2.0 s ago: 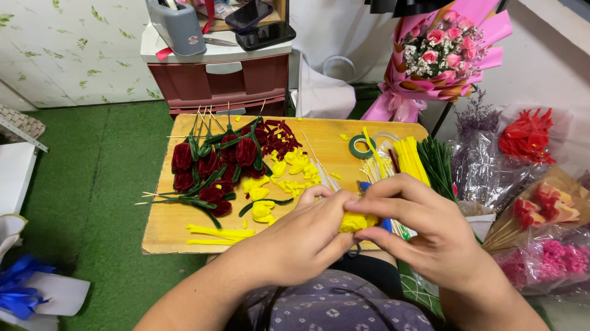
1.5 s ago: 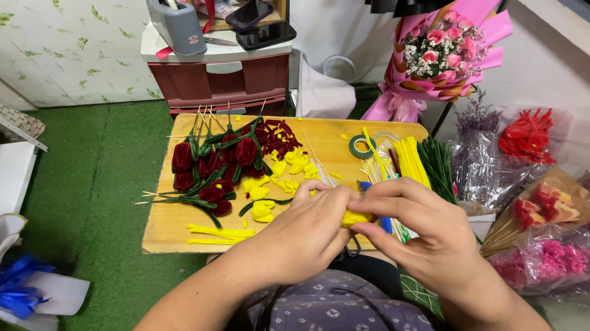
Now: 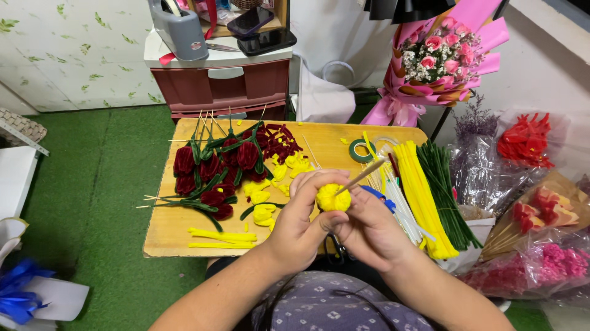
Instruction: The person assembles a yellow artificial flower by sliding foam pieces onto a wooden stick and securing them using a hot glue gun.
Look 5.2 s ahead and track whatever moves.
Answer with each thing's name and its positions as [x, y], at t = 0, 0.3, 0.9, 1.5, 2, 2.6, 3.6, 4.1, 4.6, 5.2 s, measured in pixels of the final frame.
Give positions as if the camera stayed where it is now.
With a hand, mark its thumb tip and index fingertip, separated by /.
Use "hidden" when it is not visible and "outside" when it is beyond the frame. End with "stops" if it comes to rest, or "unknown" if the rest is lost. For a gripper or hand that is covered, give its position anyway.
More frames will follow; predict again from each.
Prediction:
yellow flower on a wooden stick: [333, 198] [333, 200] [334, 204] [336, 193] [336, 197] [346, 217] [355, 209] [364, 223] [373, 249] [373, 260]
left hand: [342, 213]/[346, 182] [345, 216]/[349, 187] [344, 217]/[350, 181] [337, 205]/[342, 161] [337, 205]/[356, 184] [342, 224]/[363, 215] [354, 226]/[365, 219] [359, 228]/[377, 235] [363, 255]/[379, 271] [362, 263]/[378, 285]
right hand: [343, 202]/[329, 183] [369, 209]/[362, 193] [351, 210]/[351, 203] [348, 202]/[353, 196] [348, 205]/[355, 200] [365, 219]/[342, 197] [379, 207]/[351, 194] [376, 223]/[354, 212] [389, 254]/[359, 239] [390, 266]/[361, 247]

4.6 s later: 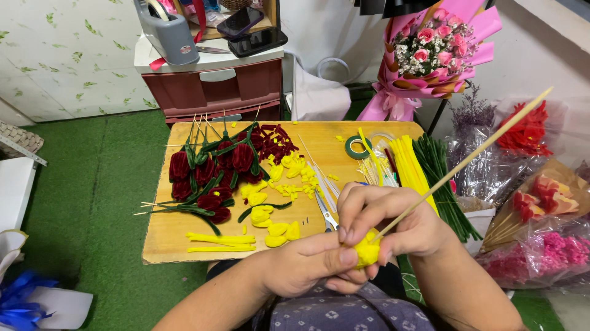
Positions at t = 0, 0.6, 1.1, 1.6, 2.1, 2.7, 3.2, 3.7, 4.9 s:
yellow flower on a wooden stick: [366, 250] [366, 261] [366, 264] [357, 257] [357, 256] [336, 223] [343, 229] [345, 218] [348, 220]
left hand: [357, 257]/[374, 272] [356, 264]/[373, 285] [354, 264]/[371, 289] [347, 267]/[366, 275] [349, 267]/[364, 278] [335, 244]/[344, 212] [346, 247]/[356, 215] [347, 233]/[356, 210] [345, 226]/[366, 204]
right hand: [381, 256]/[351, 241] [382, 268]/[353, 250] [379, 266]/[357, 256] [373, 268]/[343, 244] [374, 264]/[347, 248] [352, 235]/[350, 209] [361, 238]/[357, 222] [360, 227]/[358, 214] [363, 222]/[338, 206]

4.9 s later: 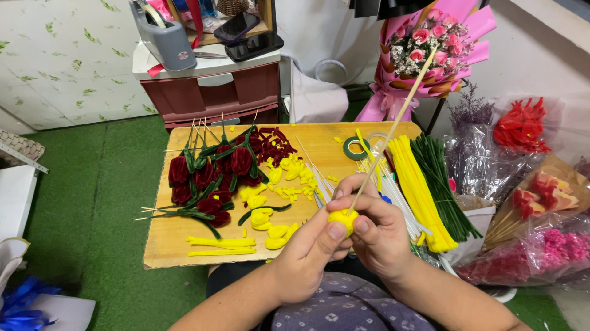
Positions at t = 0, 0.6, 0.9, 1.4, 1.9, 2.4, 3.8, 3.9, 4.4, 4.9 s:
yellow flower on a wooden stick: [343, 221] [352, 238] [353, 245] [335, 226] [345, 226] [346, 207] [333, 181] [334, 181] [336, 191] [340, 198]
left hand: [340, 226]/[361, 204] [344, 244]/[362, 253] [346, 252]/[366, 247] [325, 220]/[349, 248] [323, 206]/[367, 248] [325, 195]/[348, 240] [332, 186]/[323, 159] [331, 187]/[327, 163] [335, 195]/[331, 181] [336, 200]/[334, 198]
right hand: [358, 222]/[333, 207] [370, 249]/[337, 224] [369, 253]/[344, 234] [368, 226]/[334, 207] [364, 220]/[337, 206] [364, 210]/[342, 191] [347, 190]/[349, 163] [350, 188]/[350, 166] [345, 195]/[348, 184] [347, 200]/[349, 197]

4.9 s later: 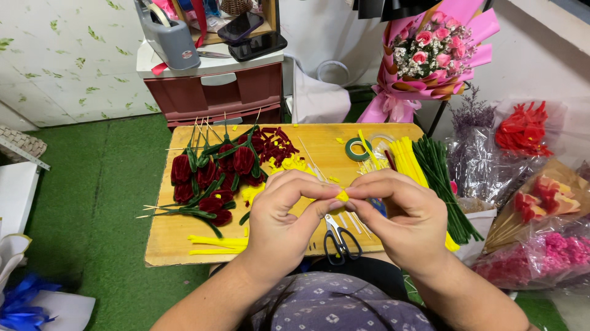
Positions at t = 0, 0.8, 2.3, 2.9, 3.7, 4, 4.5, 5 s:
yellow flower on a wooden stick: [341, 198] [340, 201] [358, 179] [345, 202] [329, 210] [310, 191] [315, 196] [321, 202]
left hand: [338, 199]/[335, 197] [339, 216]/[335, 191] [341, 227]/[335, 210] [352, 217]/[359, 188] [343, 228]/[349, 207] [314, 197]/[321, 188] [325, 203]/[329, 196] [329, 223]/[343, 188]
right hand: [349, 200]/[351, 197] [361, 218]/[350, 188] [373, 185]/[375, 173] [355, 205]/[346, 186] [347, 215]/[331, 193] [338, 212]/[334, 196] [336, 213]/[344, 206] [337, 211]/[335, 190]

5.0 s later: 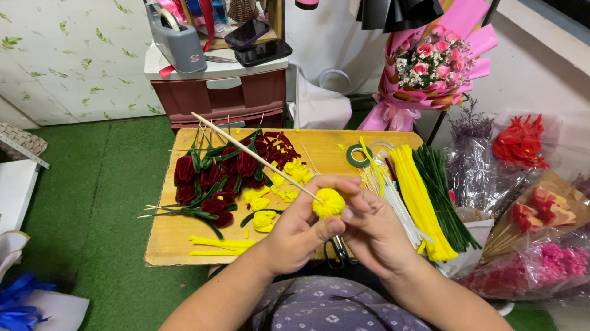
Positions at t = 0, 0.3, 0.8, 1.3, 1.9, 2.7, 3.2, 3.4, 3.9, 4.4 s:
yellow flower on a wooden stick: [328, 203] [321, 192] [324, 193] [325, 194] [325, 193] [330, 199] stops
left hand: [338, 222]/[351, 190] [329, 198]/[337, 192] [328, 194]/[339, 192] [330, 198]/[340, 194] [327, 196]/[338, 191] [338, 205]/[345, 198] [341, 210]/[348, 203] [338, 206]/[346, 201] [338, 206]/[347, 201] [346, 211]/[348, 201]
right hand: [342, 213]/[341, 192] [342, 210]/[345, 199] [339, 210]/[349, 204] [342, 212]/[350, 203] [340, 218]/[354, 206] [345, 216]/[362, 207] [344, 219]/[365, 221] [344, 223]/[362, 214] [344, 221]/[364, 222] [359, 209]/[362, 204]

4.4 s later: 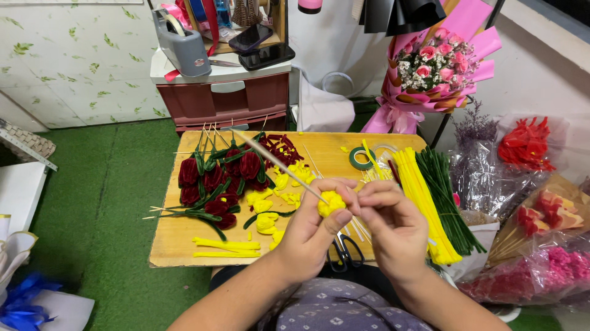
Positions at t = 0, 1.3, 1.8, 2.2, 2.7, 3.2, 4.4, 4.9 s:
yellow flower on a wooden stick: [331, 204] [358, 204] [338, 205] [327, 200] [304, 179] [312, 185] [307, 176] [291, 171]
left hand: [347, 211]/[349, 202] [344, 241]/[336, 176] [341, 222]/[337, 192] [332, 216]/[331, 187] [306, 176]/[302, 160] [303, 175]/[314, 159] [304, 186]/[307, 155] [286, 181]/[291, 155]
right hand: [360, 210]/[363, 206] [383, 176]/[380, 172] [350, 186]/[344, 189] [341, 195]/[337, 200] [330, 209]/[328, 189] [324, 212]/[321, 210] [344, 222]/[335, 214] [395, 249]/[410, 255]

